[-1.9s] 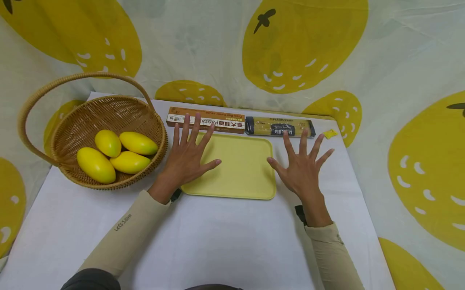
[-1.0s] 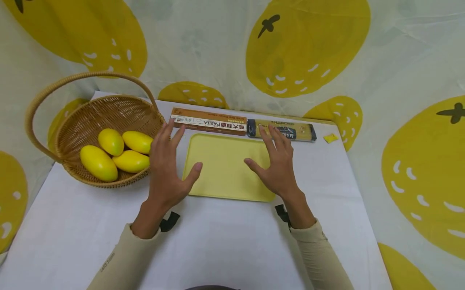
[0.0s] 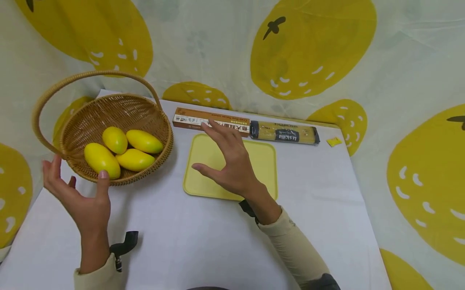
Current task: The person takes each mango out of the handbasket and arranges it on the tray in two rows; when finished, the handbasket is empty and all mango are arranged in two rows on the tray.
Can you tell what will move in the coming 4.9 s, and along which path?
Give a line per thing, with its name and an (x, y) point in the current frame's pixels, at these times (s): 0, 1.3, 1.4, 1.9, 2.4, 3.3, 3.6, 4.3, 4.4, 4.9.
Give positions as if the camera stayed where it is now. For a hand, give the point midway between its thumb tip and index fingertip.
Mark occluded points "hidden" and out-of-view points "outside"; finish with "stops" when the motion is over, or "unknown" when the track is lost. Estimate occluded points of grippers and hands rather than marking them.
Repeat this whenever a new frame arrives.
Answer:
yellow mango: (145, 142) (145, 142) (145, 142) (145, 142) (141, 138) (140, 135) (138, 133) (139, 130) (142, 130) (162, 129)
left hand: (84, 164) (103, 168) stops
right hand: (202, 148) (144, 141) (141, 139) (135, 133) (138, 136) (140, 133) (139, 130) (140, 129) (143, 130) (167, 128)

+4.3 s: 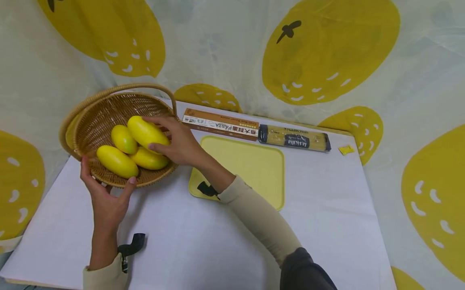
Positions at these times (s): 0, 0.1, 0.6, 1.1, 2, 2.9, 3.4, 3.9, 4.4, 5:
yellow mango: (147, 134) (150, 135) (170, 134) (196, 132) (217, 140) (218, 144) stops
right hand: (149, 132) (152, 132) (175, 132) (203, 130) (221, 139) (222, 141) (221, 140) (207, 129) (171, 131) (130, 137)

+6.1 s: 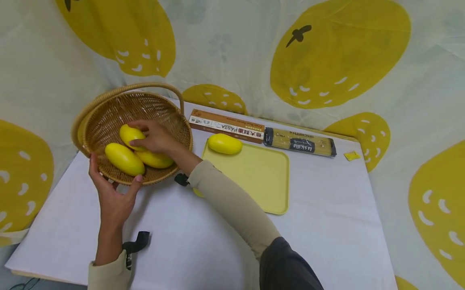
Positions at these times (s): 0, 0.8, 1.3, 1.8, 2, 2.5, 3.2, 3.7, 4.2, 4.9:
yellow mango: (133, 137) (142, 132) (165, 136) (194, 139) (205, 142) (232, 146) (265, 156) (268, 156) (269, 154) (264, 152)
right hand: (131, 134) (145, 132) (171, 137) (203, 143) (214, 147) (242, 151) (275, 158) (277, 160) (274, 154) (272, 153)

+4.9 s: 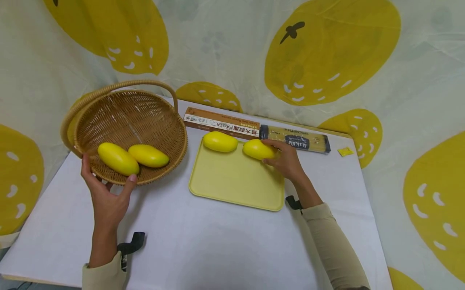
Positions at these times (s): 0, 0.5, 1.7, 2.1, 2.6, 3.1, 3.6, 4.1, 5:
yellow mango: (149, 155) (149, 155) (149, 155) (149, 155) (149, 155) (148, 156) (148, 149) (148, 146) (150, 141)
right hand: (267, 150) (255, 142) (156, 144) (138, 146) (139, 147) (141, 152) (141, 144) (142, 141) (148, 137)

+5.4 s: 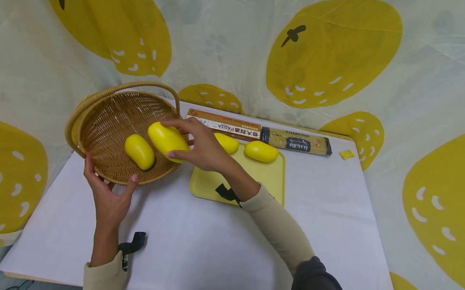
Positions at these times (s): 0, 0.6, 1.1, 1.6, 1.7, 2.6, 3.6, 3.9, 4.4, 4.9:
yellow mango: (169, 143) (204, 150) (215, 157) (215, 163) (214, 163) (211, 167) stops
right hand: (168, 139) (205, 147) (216, 156) (217, 164) (216, 164) (214, 164) (158, 146) (141, 143) (129, 140) (131, 144)

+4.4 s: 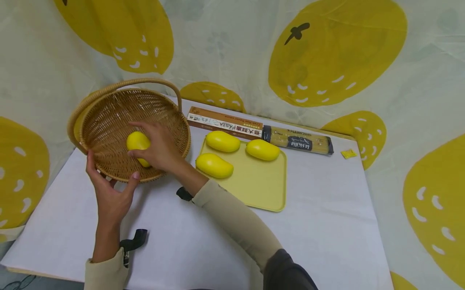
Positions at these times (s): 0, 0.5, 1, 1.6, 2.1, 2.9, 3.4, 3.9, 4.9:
yellow mango: (139, 148) (138, 148) (138, 150) (137, 149) (140, 142) (175, 141) (206, 146) (230, 155) (259, 174)
right hand: (131, 137) (133, 142) (136, 148) (135, 146) (138, 138) (176, 138) (209, 143) (234, 153) (263, 174)

